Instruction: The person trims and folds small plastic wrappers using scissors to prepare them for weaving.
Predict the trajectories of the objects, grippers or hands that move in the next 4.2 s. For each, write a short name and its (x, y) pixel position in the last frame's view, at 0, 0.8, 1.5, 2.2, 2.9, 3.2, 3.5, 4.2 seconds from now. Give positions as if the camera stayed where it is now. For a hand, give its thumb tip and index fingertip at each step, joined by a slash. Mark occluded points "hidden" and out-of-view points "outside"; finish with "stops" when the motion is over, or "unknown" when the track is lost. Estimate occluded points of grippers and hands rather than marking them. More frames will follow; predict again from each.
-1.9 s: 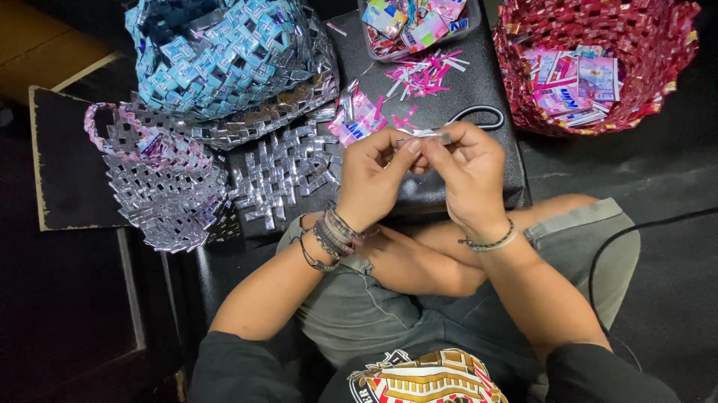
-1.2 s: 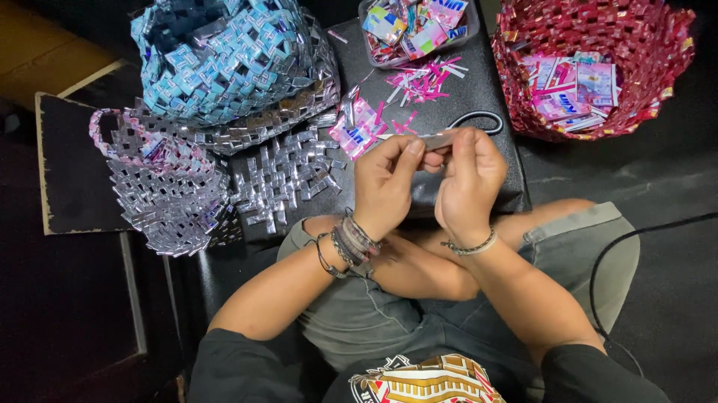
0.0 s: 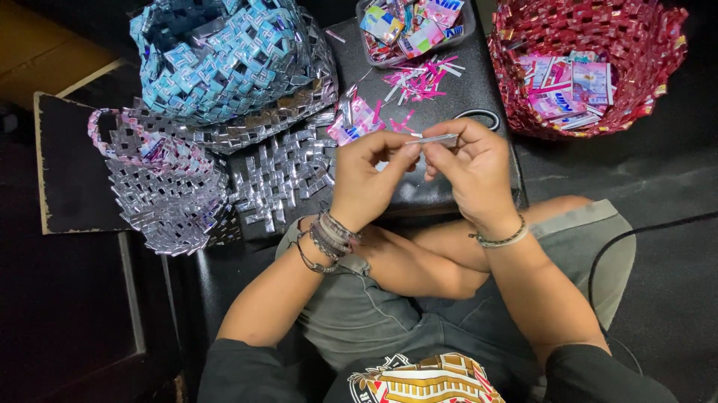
folded silver wrapper strip: (433, 139) (437, 138) (383, 130) (224, 34) hidden hidden hidden hidden
left hand: (415, 149)/(417, 142) (424, 149)/(424, 147) (373, 139)/(378, 142) (333, 120)/(345, 111) (344, 109)/(350, 111) (365, 49)/(366, 45) (343, 60)/(348, 56) (338, 69)/(343, 68)
right hand: (428, 144)/(428, 130) (434, 136)/(437, 145) (398, 124)/(401, 148) (241, 30)/(240, 22) (412, 31)/(410, 11) (435, 106)/(435, 96) (417, 119)/(418, 110) (351, 150)/(354, 139)

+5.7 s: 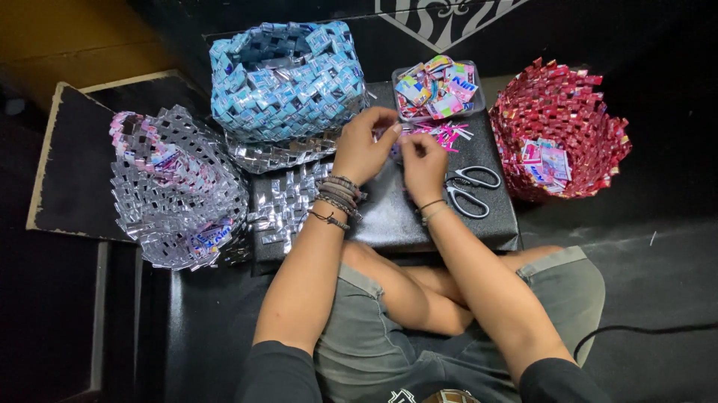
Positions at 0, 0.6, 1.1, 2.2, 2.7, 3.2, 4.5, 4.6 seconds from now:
pink Klin wrapper: (401, 143) (434, 150) (452, 149) (443, 137) (464, 139) (466, 139) (463, 146) (462, 146)
left hand: (399, 129)/(397, 118) (416, 147)/(418, 135) (427, 143)/(429, 131) (425, 128)/(427, 118) (440, 128)/(446, 121) (466, 170)/(454, 118) (419, 124)/(420, 104) (436, 124)/(433, 100)
right hand: (403, 141)/(400, 143) (466, 142)/(455, 147) (480, 153)/(465, 150) (456, 148)/(453, 129) (472, 161)/(463, 148) (478, 155)/(467, 151) stops

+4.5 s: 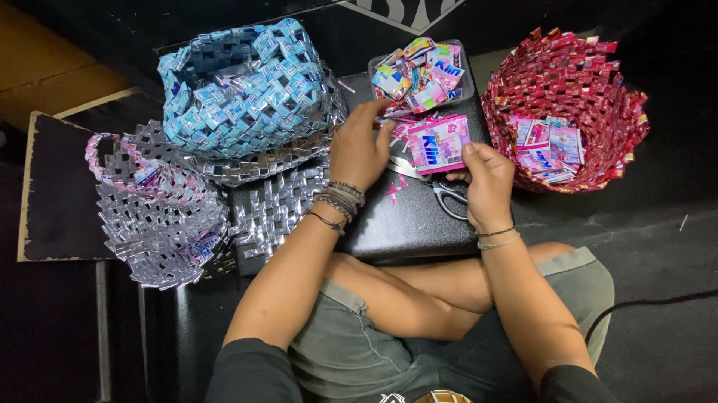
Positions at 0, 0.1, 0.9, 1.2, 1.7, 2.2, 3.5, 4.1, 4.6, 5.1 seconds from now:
pink Klin wrapper: (439, 146) (438, 145) (444, 155) (454, 168) (462, 169) (462, 159) (430, 160) (459, 132) (417, 155) (393, 140)
pink Klin wrapper: hidden hidden hidden hidden (447, 136) (408, 141) (408, 141) (408, 141) (427, 165) (403, 155)
left hand: (390, 124)/(389, 104) (405, 126)/(400, 101) (444, 158)/(445, 135) (455, 190)/(453, 146) (420, 143)/(429, 134) (398, 133)/(397, 107) (426, 153)/(423, 165) (455, 188)/(467, 133) (419, 150)/(414, 146) (394, 140)/(386, 118)
right hand: (469, 147)/(457, 146) (468, 148)/(457, 147) (453, 158)/(451, 161) (447, 155)/(467, 180) (483, 145)/(485, 173) (490, 139)/(485, 150) (451, 162)/(453, 153) (463, 160)/(461, 135) (450, 172)/(444, 141) (448, 202)/(446, 165)

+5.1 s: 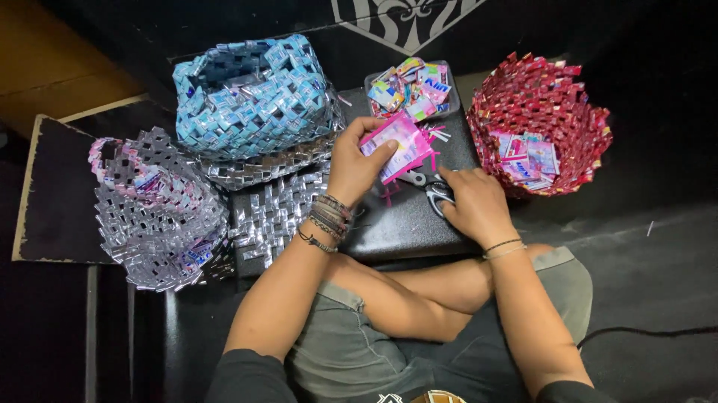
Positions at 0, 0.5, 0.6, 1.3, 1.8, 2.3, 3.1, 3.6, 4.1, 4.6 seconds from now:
scissors with black and white handles: (426, 184) (419, 186) (424, 185) (436, 133) (432, 176) (432, 186) (436, 180) (436, 179) (441, 179) (444, 177)
pink Klin wrapper: (395, 147) (376, 128) (374, 128) (404, 147) (386, 136) (384, 135) (391, 139) (392, 140) (400, 146) (403, 148)
pink Klin wrapper: (408, 157) (402, 165) (401, 167) (392, 180) (400, 172) stops
left hand: (397, 146)/(388, 126) (367, 125)/(366, 120) (363, 124)/(364, 122) (409, 144)/(404, 134) (393, 131)/(388, 134) (391, 129)/(385, 133) (399, 134)/(393, 140) (400, 135)/(394, 139) (406, 140)/(401, 142) (411, 142)/(405, 145)
right hand: (445, 207)/(442, 172) (445, 214)/(447, 174) (438, 213)/(448, 177) (429, 153)/(453, 128) (441, 202)/(448, 168) (436, 216)/(438, 181) (438, 210)/(440, 180) stops

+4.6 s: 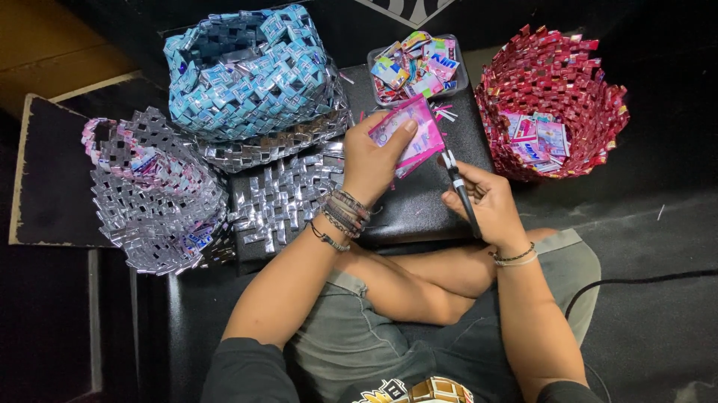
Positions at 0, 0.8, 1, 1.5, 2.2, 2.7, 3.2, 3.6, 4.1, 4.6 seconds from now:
scissors with black and white handles: (451, 163) (454, 164) (454, 162) (454, 159) (432, 182) (430, 183) (438, 187) (438, 187) (428, 183) (437, 176)
pink Klin wrapper: (406, 131) (413, 137) (413, 137) (408, 133) (398, 101) (406, 100) (459, 138) (432, 154) (406, 135) (402, 142)
left hand: (415, 125)/(408, 127) (420, 133)/(415, 135) (421, 132)/(415, 135) (413, 126)/(407, 129) (365, 106)/(383, 101) (362, 105)/(390, 92) (426, 139)/(447, 114) (424, 148)/(427, 146) (400, 130)/(402, 124) (400, 143)/(399, 127)
right hand: (444, 195)/(446, 164) (445, 193)/(447, 162) (445, 193)/(447, 161) (444, 189)/(446, 162) (449, 208)/(448, 174) (448, 214)/(448, 179) (456, 160)/(454, 153) (446, 158)/(430, 149) (458, 215)/(455, 173) (455, 209)/(455, 172)

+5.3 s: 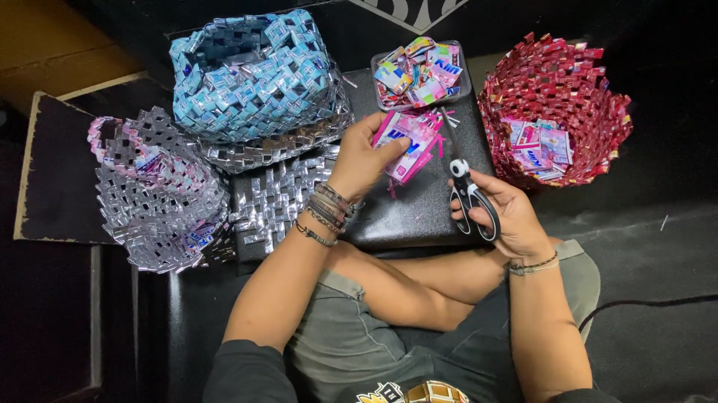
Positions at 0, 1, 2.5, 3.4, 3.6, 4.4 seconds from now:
scissors with black and white handles: (460, 171) (453, 187) (453, 188) (454, 186) (452, 183) (435, 183)
pink Klin wrapper: (405, 143) (408, 164) (418, 175) (421, 177) (417, 171) (410, 157)
left hand: (407, 143)/(403, 127) (409, 153)/(405, 154) (417, 163)/(417, 169) (421, 166)/(421, 173) (418, 160)/(418, 166) (410, 147)/(415, 144)
right hand: (465, 213)/(465, 172) (455, 225)/(456, 181) (457, 219)/(457, 181) (455, 218)/(456, 179) (454, 214)/(456, 177) (445, 187)/(443, 165)

